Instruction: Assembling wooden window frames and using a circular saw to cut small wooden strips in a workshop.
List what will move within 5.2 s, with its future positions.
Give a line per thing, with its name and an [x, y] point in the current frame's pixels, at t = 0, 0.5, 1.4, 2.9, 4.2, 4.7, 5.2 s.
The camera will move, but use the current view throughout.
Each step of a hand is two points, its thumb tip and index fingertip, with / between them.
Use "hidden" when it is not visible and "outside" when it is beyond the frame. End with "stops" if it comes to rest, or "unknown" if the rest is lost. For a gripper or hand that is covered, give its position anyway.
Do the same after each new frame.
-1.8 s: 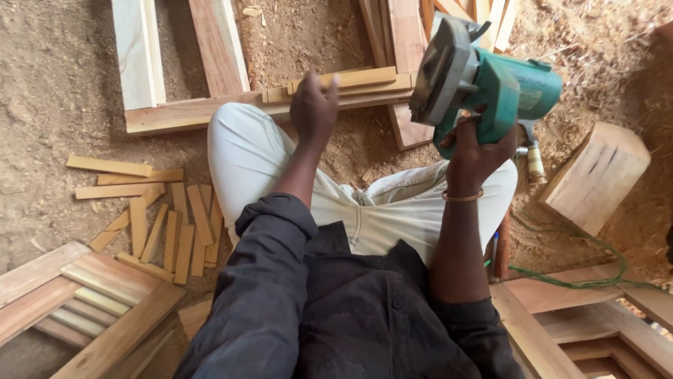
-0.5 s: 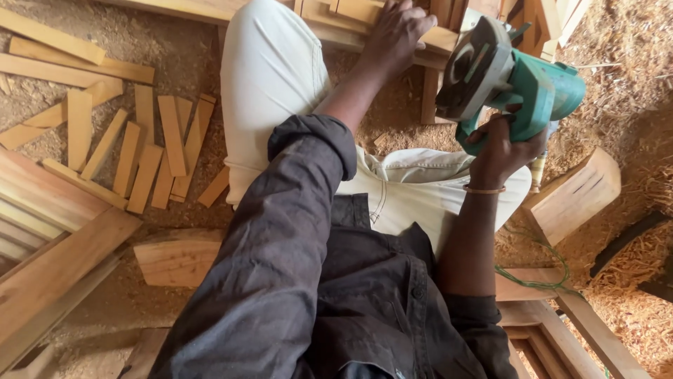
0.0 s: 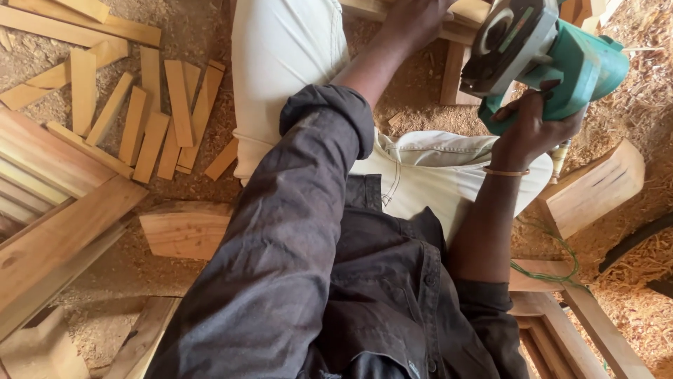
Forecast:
green circular saw: [545, 61] [543, 58] [649, 148] [570, 106] [553, 83] [564, 81] [586, 55]
thin yellowish wooden strip: hidden hidden outside [447, 17] hidden hidden hidden
right hand: [533, 93]/[556, 82] [534, 86]/[554, 73] [660, 181]/outside [565, 143]/[587, 131] [542, 116]/[561, 102] [552, 106]/[593, 98] [584, 72]/[611, 60]

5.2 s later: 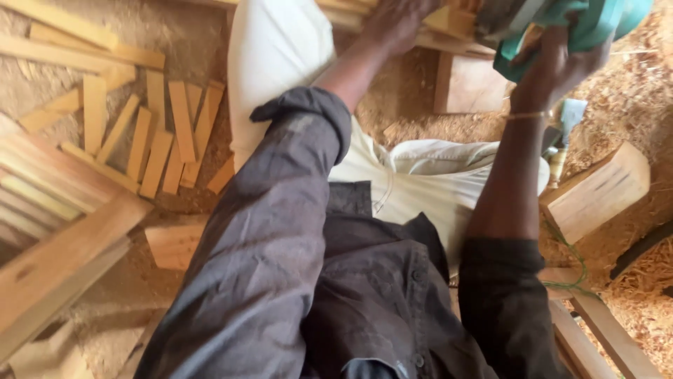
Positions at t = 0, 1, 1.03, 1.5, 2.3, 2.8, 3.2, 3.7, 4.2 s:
green circular saw: [563, 23] [602, 180] [601, 180] [611, 183] stops
bunch of yellowish wooden strips: [68, 103] [68, 103] [68, 103] [68, 103] [68, 103] [68, 103] [68, 103] [79, 70] [64, 32]
right hand: [556, 36]/[582, 22] [588, 219]/[598, 206] [585, 218]/[596, 204] [588, 213]/[583, 208] [525, 150]/[529, 150] [500, 120]/[511, 114] [484, 125]/[489, 121] stops

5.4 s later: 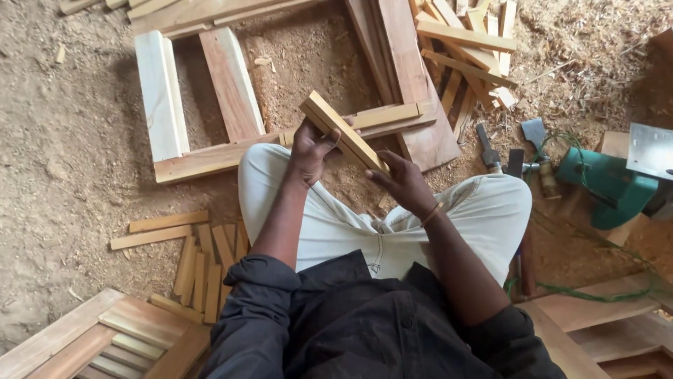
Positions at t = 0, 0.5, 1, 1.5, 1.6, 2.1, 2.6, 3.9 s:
green circular saw: [618, 179] [618, 179] [618, 179] [618, 179] [618, 179] [618, 179] [618, 179] [477, 131]
bunch of yellowish wooden strips: [343, 133] [348, 133] [391, 137] [373, 125] [370, 125] [361, 123] [361, 122] [333, 134]
left hand: [339, 131]/[334, 113] [340, 126]/[313, 103] [373, 139]/[382, 134] [360, 126]/[359, 125] [361, 126]/[359, 125] [360, 129]/[356, 123] [359, 128]/[357, 118] [365, 123]/[367, 118]
right hand: [366, 174]/[372, 160] [374, 167]/[381, 159] [407, 157]/[418, 138] [470, 157]/[470, 155] [461, 156]/[463, 154] [490, 154]/[490, 153] [656, 241]/[617, 217] [482, 154]/[488, 141]

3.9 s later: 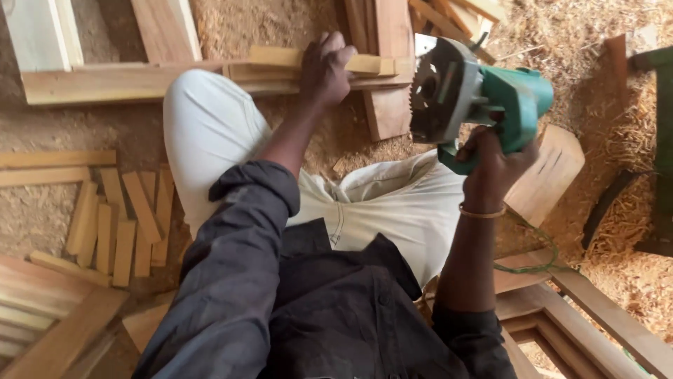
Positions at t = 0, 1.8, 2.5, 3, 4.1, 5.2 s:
green circular saw: [481, 100] [432, 67] [471, 57] [491, 77] [441, 81] [428, 68]
bunch of yellowish wooden strips: [316, 60] [342, 58] [318, 49] [313, 21] [321, 46] [339, 49]
left hand: [346, 57]/[351, 50] [352, 52]/[350, 50] [354, 47]/[348, 37] outside [346, 56]/[337, 47] [332, 44]/[339, 29]
right hand: [486, 128]/[497, 115] [428, 85]/[440, 77] [462, 93]/[478, 77] [476, 101]/[494, 90] [432, 112]/[444, 100] [430, 95]/[438, 81]

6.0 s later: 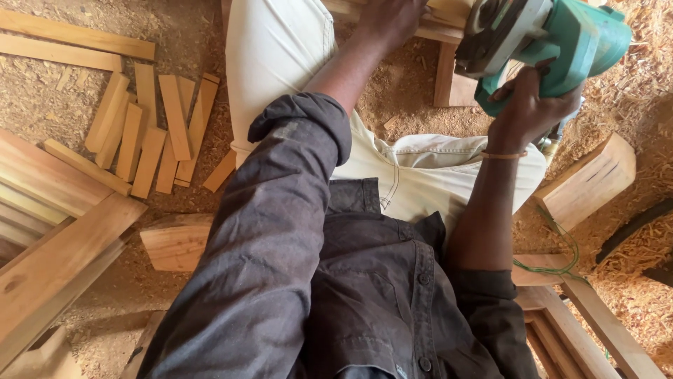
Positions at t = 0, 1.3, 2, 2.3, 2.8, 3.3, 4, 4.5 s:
green circular saw: [542, 44] outside [540, 84] [513, 61] [595, 122] [595, 119] [621, 128] [602, 116]
bunch of yellowish wooden strips: [436, 8] [644, 12] hidden hidden hidden hidden hidden hidden
pale tan wooden strip: [59, 53] [59, 53] [59, 53] [59, 53] [123, 23] [296, 38] [636, 67] [593, 65]
left hand: [427, 5]/outside [633, 5]/outside outside [58, 25]/[37, 38] [96, 97]/[80, 58] unknown
right hand: [529, 70]/[548, 64] outside [565, 141]/[543, 135] [535, 107]/[519, 115] [555, 154]/[579, 151] [550, 156]/[578, 148] [569, 155]/[597, 151] [550, 152]/[576, 146]

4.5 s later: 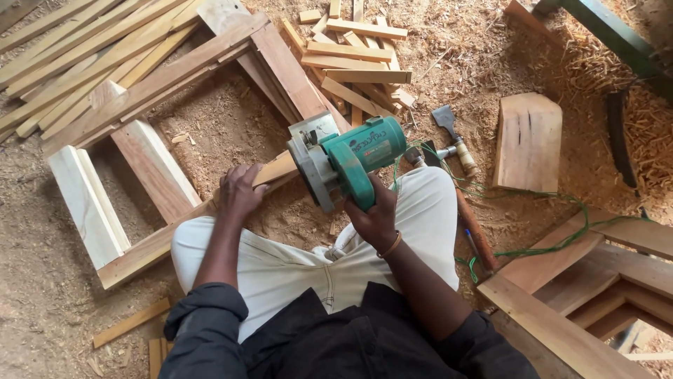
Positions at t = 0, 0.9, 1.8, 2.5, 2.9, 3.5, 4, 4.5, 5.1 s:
green circular saw: [345, 158] [314, 173] [309, 168] [305, 159] [314, 149] [350, 134] [326, 150] [293, 167] [277, 170]
pale tan wooden strip: [265, 175] [267, 178] [277, 173] [274, 175] [270, 182] [253, 163] [245, 174] [254, 175] [268, 166]
left hand: [265, 188]/[260, 168] [276, 179]/[267, 174] [271, 176]/[271, 168] [275, 178]/[269, 167] [272, 186]/[264, 177] [227, 154]/[219, 158] [230, 174]/[203, 162] [259, 177]/[251, 169] [254, 174]/[253, 163]
right hand: [348, 196]/[354, 181] [326, 195]/[325, 183] [322, 187]/[322, 178] [317, 174]/[319, 167] [326, 171]/[327, 158] [344, 171]/[357, 150] [329, 182]/[334, 167] [306, 191]/[304, 177] [292, 187]/[289, 177]

